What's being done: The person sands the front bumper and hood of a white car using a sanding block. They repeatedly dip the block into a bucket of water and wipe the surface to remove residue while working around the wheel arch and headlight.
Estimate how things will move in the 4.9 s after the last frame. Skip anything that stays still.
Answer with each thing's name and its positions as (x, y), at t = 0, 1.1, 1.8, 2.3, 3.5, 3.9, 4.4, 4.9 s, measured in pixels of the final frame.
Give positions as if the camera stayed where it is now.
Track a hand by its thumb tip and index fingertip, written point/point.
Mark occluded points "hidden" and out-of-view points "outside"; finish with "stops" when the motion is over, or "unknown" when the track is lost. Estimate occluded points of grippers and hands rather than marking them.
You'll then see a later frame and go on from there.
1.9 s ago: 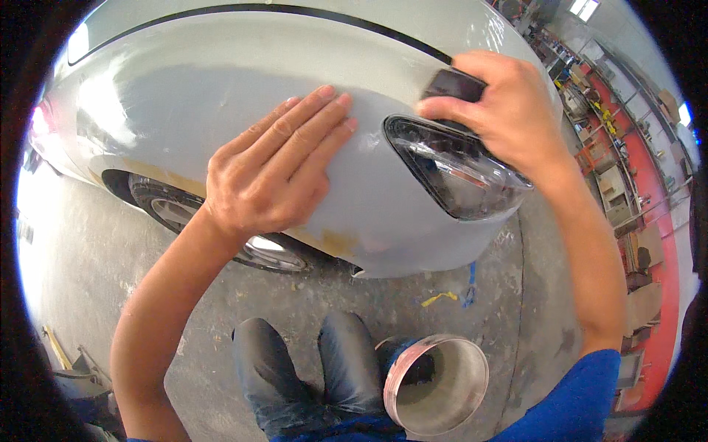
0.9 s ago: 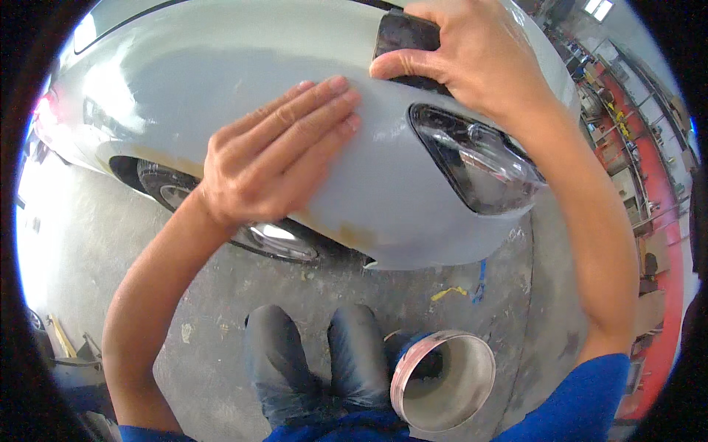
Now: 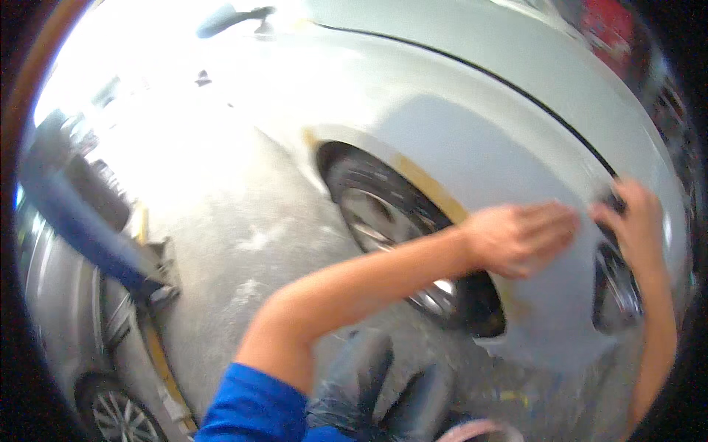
dark gray sandpaper sheet: (612, 211) (642, 333) (640, 238) (665, 317) (576, 213) (675, 277) (627, 234) (625, 226)
left hand: (544, 255)/(564, 235) (540, 263)/(580, 226) (598, 261)/(591, 246) (548, 217)/(560, 192) (534, 206)/(559, 176) (563, 248)/(597, 213) (516, 248)/(561, 222) (524, 247)/(567, 224)
right hand: (598, 215)/(621, 205) (652, 311)/(644, 305) (648, 234)/(648, 226) (650, 284)/(661, 242) (588, 239)/(592, 188) (673, 272)/(669, 260) (604, 237)/(627, 235) (603, 234)/(629, 223)

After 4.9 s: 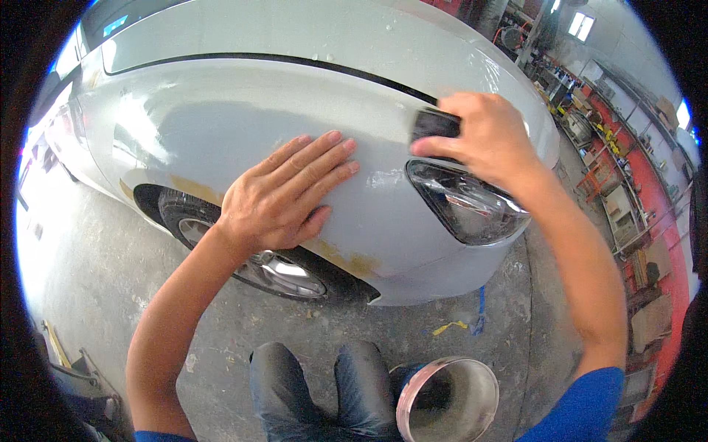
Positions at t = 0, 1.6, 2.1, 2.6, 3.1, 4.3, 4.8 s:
dark gray sandpaper sheet: (436, 130) (419, 117) (449, 96) (454, 112) (460, 137) (435, 127) (438, 124)
left hand: (318, 204)/(353, 160) (357, 206)/(370, 162) (364, 195)/(377, 149) (410, 211)/(427, 159) (320, 187)/(346, 135) (298, 185)/(335, 139) (302, 182)/(331, 135)
right hand: (408, 149)/(442, 126) (439, 134)/(441, 111) (435, 113)/(448, 92) unknown

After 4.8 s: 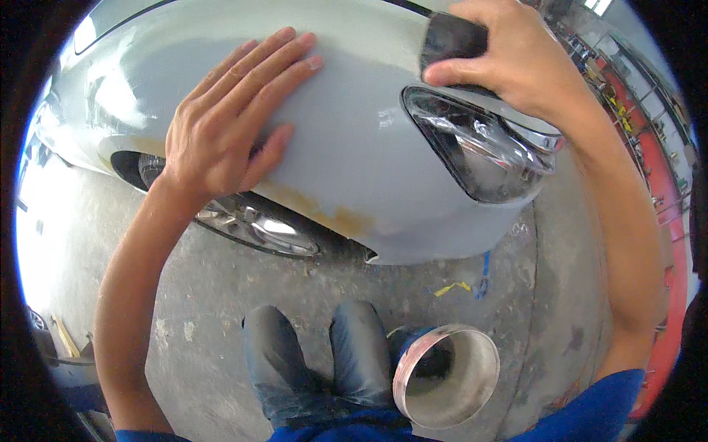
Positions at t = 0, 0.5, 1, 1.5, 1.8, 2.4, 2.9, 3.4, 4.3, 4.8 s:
dark gray sandpaper sheet: (455, 46) (406, 35) (418, 35) (435, 45) (431, 43) (471, 56) (474, 60) (458, 57) (457, 48) (587, 219)
right hand: (426, 74)/(456, 49) (395, 71)/(426, 49) (395, 68)/(434, 46) (391, 79)/(432, 49) (403, 72)/(444, 48) (440, 80)/(470, 66) (439, 85)/(466, 70) (413, 77)/(443, 54) (406, 76)/(457, 55) (560, 199)/(568, 199)

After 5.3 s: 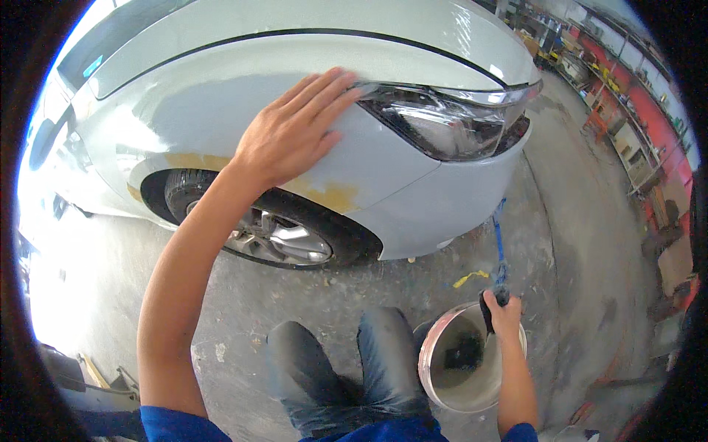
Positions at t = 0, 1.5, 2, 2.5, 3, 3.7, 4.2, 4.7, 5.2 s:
dark gray sandpaper sheet: (493, 306) hidden (510, 329) (426, 319) (293, 184) (207, 154) (294, 181) (333, 222) (304, 194)
left hand: (331, 133)/(354, 88) (280, 112)/(255, 68) (315, 135)/(305, 79) (183, 149)/(174, 106) (184, 126)/(185, 83) (174, 131)/(181, 84) (164, 133)/(173, 85) (158, 133)/(167, 84) (159, 131)/(170, 82)
right hand: (485, 292)/(489, 298) (436, 296)/(439, 293) (511, 320)/(509, 317) (417, 317)/(443, 307) (297, 186)/(294, 149) (224, 180)/(222, 136) (297, 191)/(307, 155) (313, 209)/(324, 180) (292, 200)/(316, 167)

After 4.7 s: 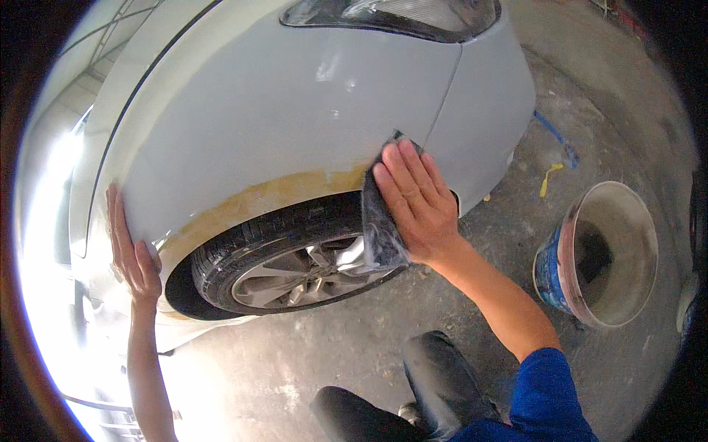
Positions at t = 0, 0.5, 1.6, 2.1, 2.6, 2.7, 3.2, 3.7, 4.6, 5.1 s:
dark gray sandpaper sheet: (393, 202) (333, 193) (320, 198) (310, 199) (370, 185) (246, 208) (264, 222) (273, 190) (340, 138) (254, 106)
right hand: (358, 204)/(345, 159) (325, 210)/(323, 150) (322, 218)/(307, 159) (311, 212)/(310, 154) (361, 192)/(348, 143) (259, 217)/(228, 174) (272, 220)/(242, 187) (266, 215)/(253, 151) (338, 148)/(304, 87) (272, 132)/(257, 47)

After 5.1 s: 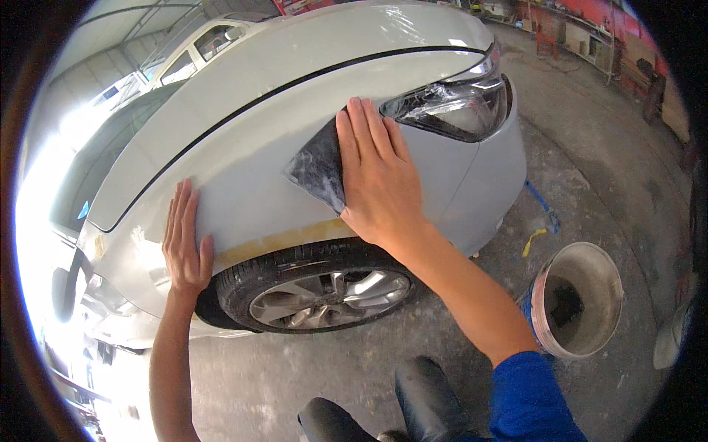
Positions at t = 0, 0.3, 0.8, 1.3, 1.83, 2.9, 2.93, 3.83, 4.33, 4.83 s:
dark gray sandpaper sheet: (334, 161) (338, 165) (355, 180) (402, 192) (406, 206) (328, 135) (332, 139) (220, 222) (286, 241) (244, 275)
left hand: (205, 233)/(192, 190) (205, 233)/(192, 190) (206, 232)/(192, 191) (199, 233)/(187, 189) (202, 237)/(190, 191) (213, 231)/(195, 188) (213, 231)/(195, 188) (178, 262)/(155, 231) (175, 258)/(154, 230) (162, 264)/(150, 236)
right hand: (341, 183)/(348, 119) (343, 194)/(360, 125) (351, 194)/(366, 134) (389, 206)/(398, 149) (383, 215)/(421, 163) (332, 168)/(343, 103) (332, 168)/(346, 105) (241, 225)/(208, 183) (283, 235)/(252, 206) (240, 263)/(214, 239)

